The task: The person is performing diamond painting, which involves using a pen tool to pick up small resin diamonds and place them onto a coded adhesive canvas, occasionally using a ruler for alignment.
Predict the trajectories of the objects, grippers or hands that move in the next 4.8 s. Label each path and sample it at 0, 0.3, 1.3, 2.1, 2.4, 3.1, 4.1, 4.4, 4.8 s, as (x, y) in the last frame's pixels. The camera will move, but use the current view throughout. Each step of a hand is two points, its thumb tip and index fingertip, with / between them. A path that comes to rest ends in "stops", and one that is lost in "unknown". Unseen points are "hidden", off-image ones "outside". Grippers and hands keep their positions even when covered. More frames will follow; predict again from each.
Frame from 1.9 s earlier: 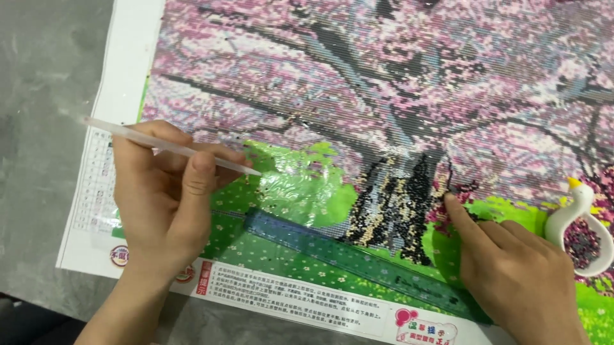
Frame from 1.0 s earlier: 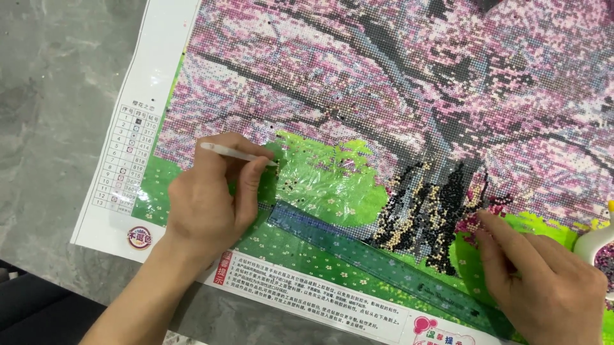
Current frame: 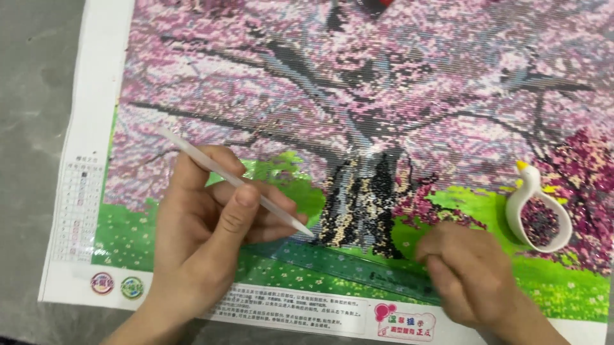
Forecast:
translucent white diamond painting pen: (237, 182) (336, 192) (174, 157) (183, 156) (191, 156) (195, 157) (219, 163) (269, 170) (195, 197)
left hand: (250, 191)/(243, 176) (353, 210)/(338, 191) (211, 160)/(208, 158) (224, 171)/(206, 156) (226, 168)/(208, 155) (229, 168)/(213, 156) (243, 177)/(239, 168) (305, 192)/(295, 184) (228, 197)/(220, 198)
right hand: (434, 255)/(420, 261) (405, 270)/(398, 256) (386, 278)/(386, 262) (386, 269)/(390, 256) (385, 272)/(388, 257) (382, 273)/(384, 257) (384, 259)/(386, 245) stops

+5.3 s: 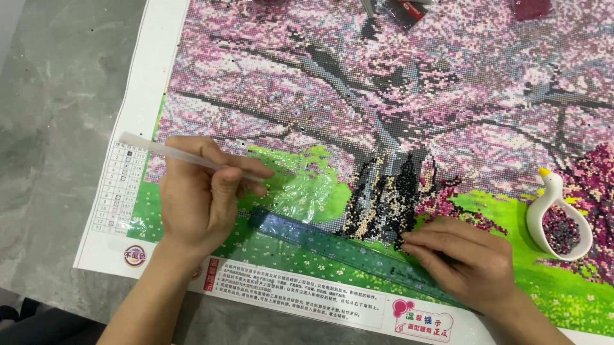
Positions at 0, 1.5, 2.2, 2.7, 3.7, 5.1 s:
translucent white diamond painting pen: (195, 159) (214, 138) (339, 152) (414, 148) (446, 166) (453, 176)
left hand: (232, 169)/(225, 164) (246, 140)/(239, 138) (368, 172)/(355, 166) (455, 176)/(437, 165) (474, 172)/(468, 165) (477, 183)/(475, 173)
right hand: (405, 249)/(406, 239) (399, 246)/(402, 232) (412, 248)/(410, 236) (424, 248)/(421, 238) (436, 247)/(417, 236) (442, 245)/(424, 235)

